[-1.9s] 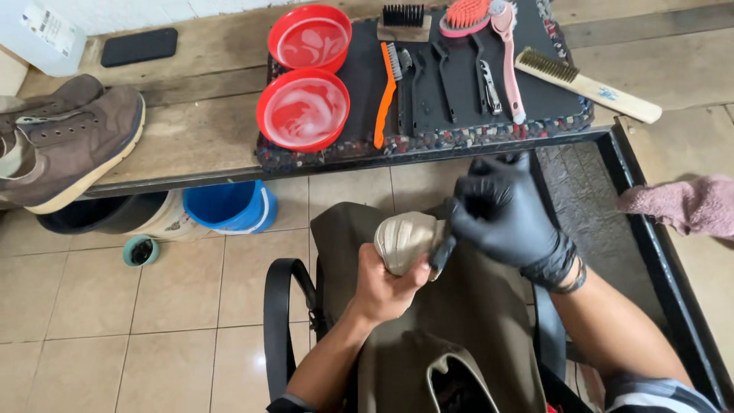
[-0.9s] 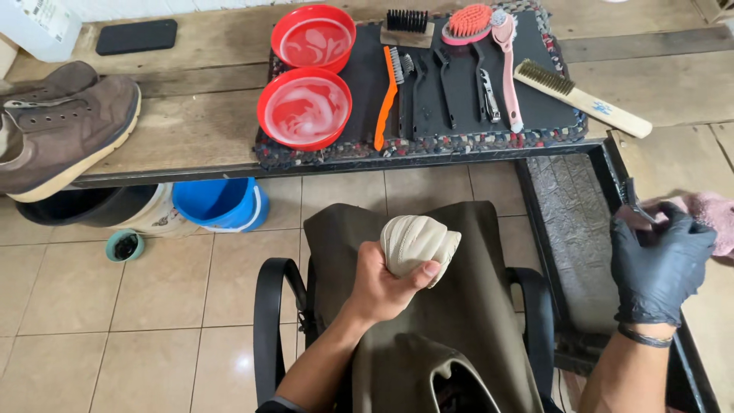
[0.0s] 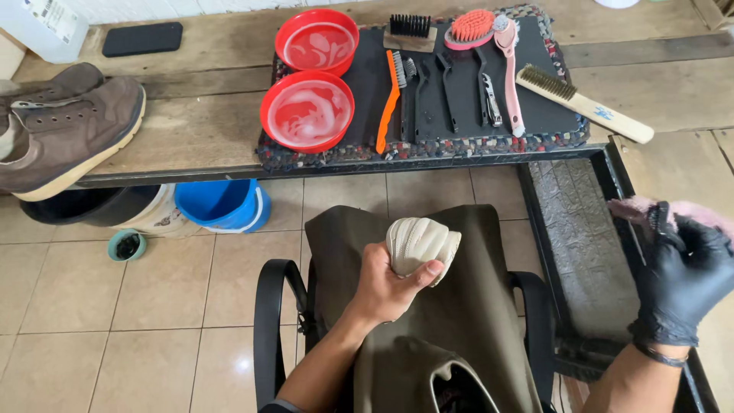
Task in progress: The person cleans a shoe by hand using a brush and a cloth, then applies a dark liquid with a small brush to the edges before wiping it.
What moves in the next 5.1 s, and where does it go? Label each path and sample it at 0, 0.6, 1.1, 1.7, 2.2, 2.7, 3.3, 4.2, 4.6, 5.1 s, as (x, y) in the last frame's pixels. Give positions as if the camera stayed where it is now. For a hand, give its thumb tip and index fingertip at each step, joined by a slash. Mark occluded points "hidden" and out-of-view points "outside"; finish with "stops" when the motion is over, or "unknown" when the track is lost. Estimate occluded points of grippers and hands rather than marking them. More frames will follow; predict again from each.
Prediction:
cream sneaker: (421, 250) (426, 251) (429, 250) (430, 248) (435, 237) (434, 237) (440, 254) (425, 247) (433, 250) (433, 250)
pink cloth: (679, 215) (486, 267) (493, 269) (480, 281) (438, 272) (441, 268) (487, 247) (473, 242) (478, 242) (482, 242)
small black brush: (666, 231) (524, 302) (540, 292) (514, 307) (490, 323) (495, 312) (533, 302) (501, 285) (502, 282) (503, 278)
left hand: (439, 263)/(404, 282) (444, 263)/(407, 286) (451, 262)/(444, 262) (458, 267)/(444, 258) (463, 282)/(461, 245) (455, 283)/(450, 256) (478, 306)/(459, 265) (467, 263)/(437, 263) (469, 271)/(439, 273) (469, 269)/(439, 273)
right hand: (669, 206)/(662, 217) (501, 274)/(502, 259) (511, 269)/(509, 262) (489, 263)/(485, 254) (456, 284)/(456, 260) (462, 294)/(465, 263) (493, 258)/(501, 263) (467, 255)/(487, 228) (470, 249)/(479, 231) (476, 249)/(482, 242)

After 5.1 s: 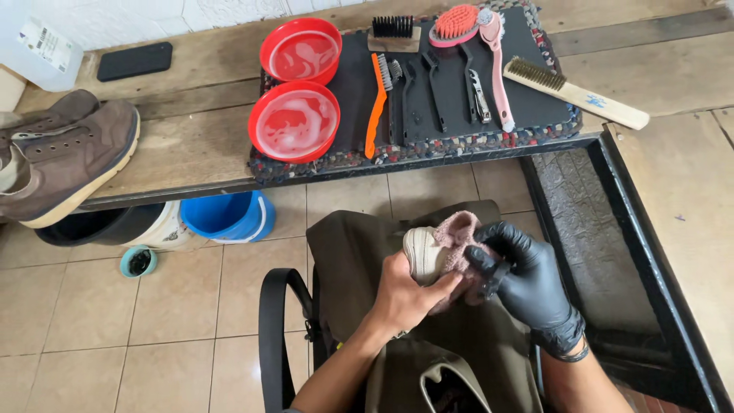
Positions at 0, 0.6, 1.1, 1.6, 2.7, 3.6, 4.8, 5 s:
cream sneaker: (423, 255) (421, 254) (413, 246) (410, 244) (409, 246) (405, 242) (398, 236) (400, 237)
pink cloth: (460, 249) (459, 257) (447, 263) (443, 261) (445, 282) (426, 271) (419, 254) (423, 265)
small black brush: (495, 279) (494, 273) (469, 304) (470, 303) (482, 313) (448, 316) (437, 317) (441, 310)
left hand: (461, 272)/(431, 277) (445, 267)/(426, 283) (427, 253)/(419, 271) (422, 251)/(423, 260) (411, 243)/(421, 239) (402, 241)/(412, 236) (393, 237)/(404, 229) (397, 237)/(409, 224)
right hand: (467, 251)/(472, 243) (469, 244)/(475, 234) (448, 280)/(464, 262) (441, 282)/(455, 266) (448, 264)/(459, 267) (429, 280)/(443, 260) (419, 278)/(425, 263) (425, 276)/(437, 256)

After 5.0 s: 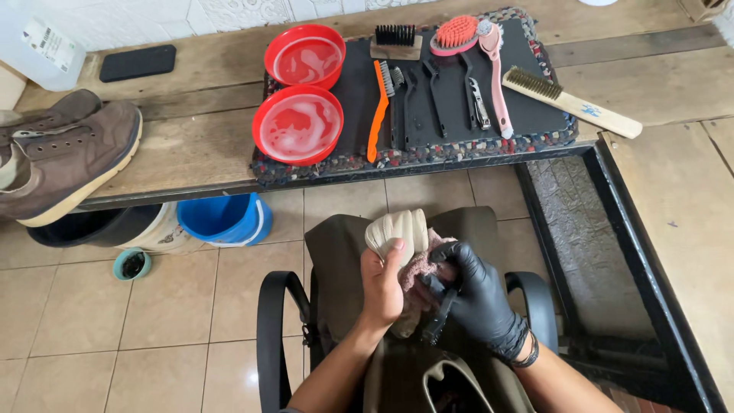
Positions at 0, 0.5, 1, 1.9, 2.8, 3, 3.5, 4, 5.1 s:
small black brush: (442, 313) (463, 307) (443, 319) (455, 309) (457, 309) (449, 310) (459, 307) (461, 301) (448, 311)
left hand: (399, 240)/(410, 228) (415, 247)/(428, 247) (401, 243)/(411, 236) (407, 244)/(418, 233) (411, 245)/(421, 253) (409, 245)/(418, 234) (413, 245)/(426, 246) (422, 236)/(426, 254) (402, 243)/(411, 240)
right hand: (426, 279)/(438, 260) (444, 262)/(451, 252) (427, 281)/(431, 271) (431, 275)/(445, 267) (438, 267)/(446, 266) (431, 278)/(441, 270) (439, 268)/(449, 267) (437, 265)/(444, 256) (427, 274)/(438, 269)

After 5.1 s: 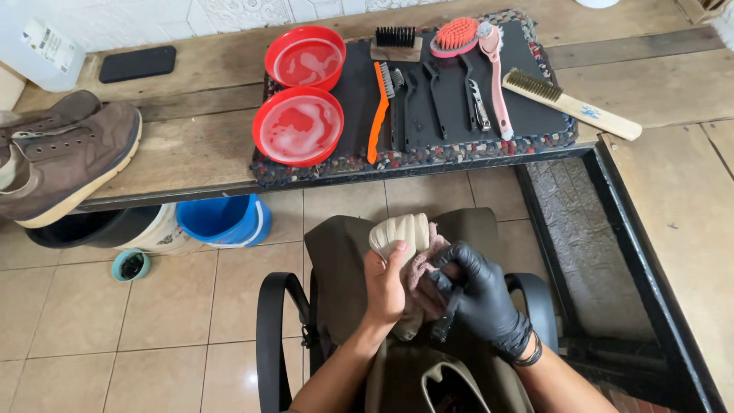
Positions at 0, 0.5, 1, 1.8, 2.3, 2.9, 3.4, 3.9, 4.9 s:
pink cloth: (423, 279) (421, 274) (437, 270) (424, 280) (419, 277) (422, 281) (427, 278) (432, 277) (434, 275)
small black brush: (448, 312) (447, 315) (465, 306) (450, 309) (445, 316) (449, 313) (455, 310) (461, 310) (461, 306)
left hand: (402, 244)/(411, 241) (408, 243)/(422, 228) (416, 245)/(427, 230) (412, 246)/(430, 236) (407, 244)/(424, 234) (411, 246)/(426, 234) (410, 245)/(419, 243) (414, 248)/(424, 237) (424, 236)/(428, 253)
right hand: (427, 274)/(438, 270) (426, 281)/(436, 276) (446, 269)/(454, 264) (437, 273)/(443, 272) (428, 279)/(435, 280) (432, 279)/(439, 275) (434, 274)/(441, 269) (438, 269)/(448, 270) (438, 269)/(445, 260)

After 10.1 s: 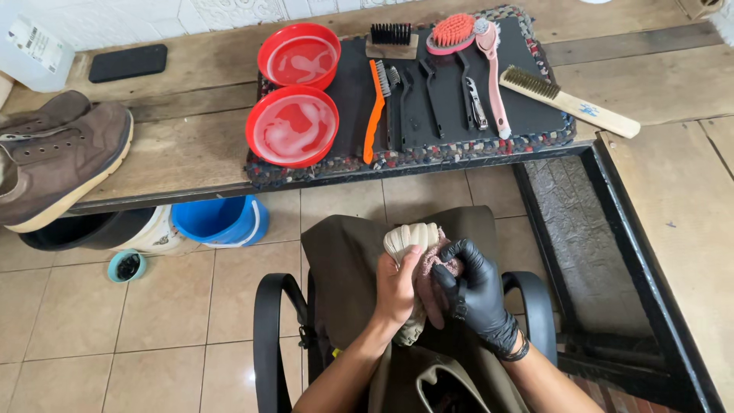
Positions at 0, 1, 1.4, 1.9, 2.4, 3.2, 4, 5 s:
cream sneaker: (412, 244) (410, 242) (399, 241) (393, 244) (392, 259) (399, 255) (402, 246) (380, 239)
pink cloth: (430, 279) (431, 275) (422, 265) (422, 256) (437, 259) (661, 52) (562, 45) (562, 45)
small black brush: (461, 298) (463, 307) (444, 317) (450, 307) (480, 275) hidden (401, 15) (312, 90)
left hand: (421, 239)/(428, 258) (415, 233)/(419, 249) (397, 235)/(402, 244) (401, 243)/(408, 255) (378, 244)/(388, 227) (380, 237)/(384, 232) (390, 233)/(393, 231) (360, 224)/(363, 227)
right hand: (433, 265)/(443, 261) (434, 264)/(444, 261) (419, 275)/(428, 268) (431, 257)/(433, 240) (453, 243)/(448, 240) outside (387, 19)/(441, 43) (328, 75)/(310, 69)

